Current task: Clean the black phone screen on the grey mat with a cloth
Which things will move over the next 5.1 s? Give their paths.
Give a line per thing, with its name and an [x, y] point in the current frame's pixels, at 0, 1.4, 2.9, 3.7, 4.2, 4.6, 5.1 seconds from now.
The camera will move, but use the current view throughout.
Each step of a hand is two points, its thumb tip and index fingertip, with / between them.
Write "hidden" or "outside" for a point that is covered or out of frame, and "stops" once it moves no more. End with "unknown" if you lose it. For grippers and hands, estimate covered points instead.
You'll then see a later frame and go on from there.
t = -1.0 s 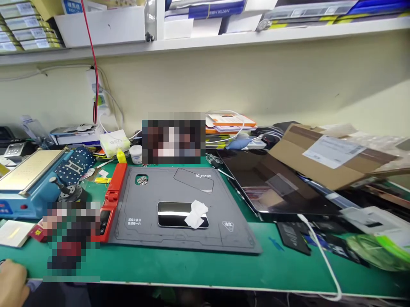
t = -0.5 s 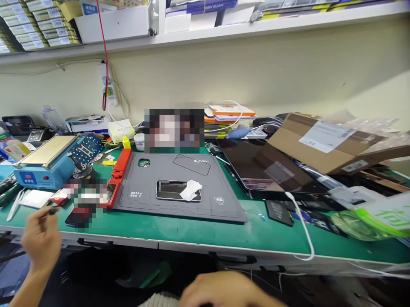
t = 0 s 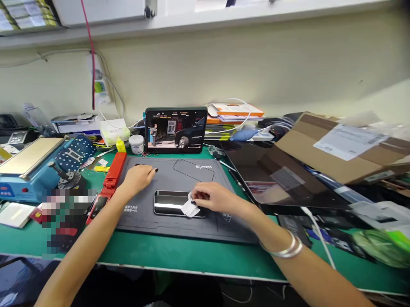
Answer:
white cleaning cloth: [190, 206] [218, 207] [219, 191] stops
clear glass screen protector: [193, 170] [193, 170] [197, 170] [180, 203] [181, 205] stops
left hand: [154, 172]/[150, 179] [155, 214]/[159, 192] [155, 214]/[158, 193] [163, 214]/[164, 194] [161, 217]/[161, 199] stops
right hand: [193, 199]/[195, 202] [222, 205]/[220, 215] [208, 180]/[205, 165] [208, 208]/[194, 196] [204, 214]/[191, 204] [200, 214]/[188, 208] [199, 212]/[187, 207]

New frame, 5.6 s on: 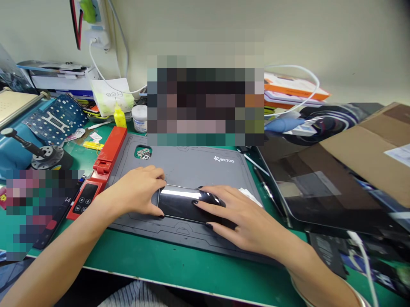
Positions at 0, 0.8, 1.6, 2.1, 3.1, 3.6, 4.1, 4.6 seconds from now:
left hand: [160, 213]/[161, 191] [160, 213]/[160, 191] [160, 213]/[159, 192] [159, 212]/[161, 192] [159, 212]/[160, 192] [176, 216]/[175, 193] [188, 218]/[192, 194] [188, 217]/[192, 194]

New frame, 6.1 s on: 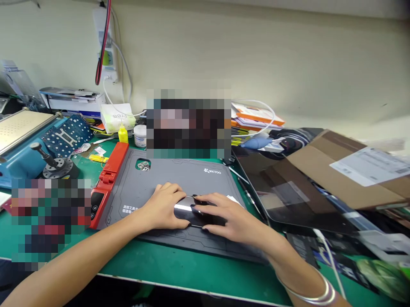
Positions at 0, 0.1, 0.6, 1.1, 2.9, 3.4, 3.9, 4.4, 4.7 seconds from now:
white cleaning cloth: [233, 200] [233, 200] [233, 200] [233, 200] [235, 201] [221, 197] [191, 209] [180, 210] [176, 213]
left hand: [186, 224]/[187, 202] [187, 224]/[187, 202] [187, 222]/[188, 200] [186, 223]/[187, 200] [169, 223]/[166, 197] [160, 218]/[160, 195] stops
right hand: [206, 224]/[194, 210] [206, 223]/[194, 210] [207, 223]/[192, 209] [210, 224]/[193, 209] [235, 201]/[227, 193] [237, 194]/[229, 198] [201, 213]/[190, 215] [187, 233]/[178, 215] [180, 241]/[173, 216]

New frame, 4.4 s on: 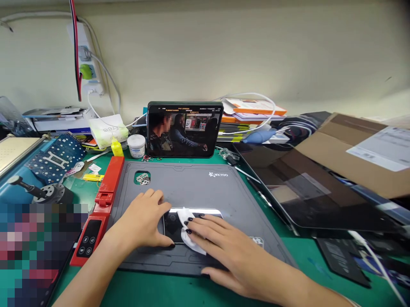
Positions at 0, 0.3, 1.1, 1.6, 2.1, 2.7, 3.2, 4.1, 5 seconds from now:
white cleaning cloth: [190, 230] [186, 234] [218, 234] [190, 237] [171, 232] [168, 215] [205, 209] [226, 228] [201, 230]
left hand: [170, 245]/[166, 215] [170, 243]/[167, 214] [170, 245]/[167, 215] [171, 245]/[166, 216] [166, 238]/[166, 216] [163, 241]/[169, 199] [166, 244]/[169, 206] [168, 246]/[169, 211] [170, 246]/[169, 212]
right hand: [203, 260]/[189, 237] [197, 272]/[182, 240] [213, 263]/[213, 245] [197, 299]/[186, 252] [181, 294]/[165, 242] [177, 275]/[165, 220] [215, 264]/[202, 219] [235, 280]/[221, 240] outside/[197, 248]

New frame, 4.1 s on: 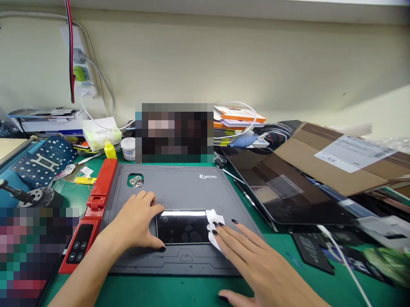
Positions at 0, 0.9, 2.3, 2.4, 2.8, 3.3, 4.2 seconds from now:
white cleaning cloth: [215, 228] [193, 231] [214, 198] [225, 188] [231, 190] stops
left hand: [161, 247]/[162, 213] [163, 247]/[162, 214] [159, 246]/[162, 211] [159, 246]/[162, 211] [165, 225]/[159, 201] [156, 204]/[148, 216] [158, 208]/[158, 210]
right hand: [224, 277]/[211, 238] outside/[189, 248] [223, 196]/[213, 203] [231, 188]/[220, 191] [206, 234]/[195, 208] [209, 241]/[197, 214] [208, 240]/[198, 215]

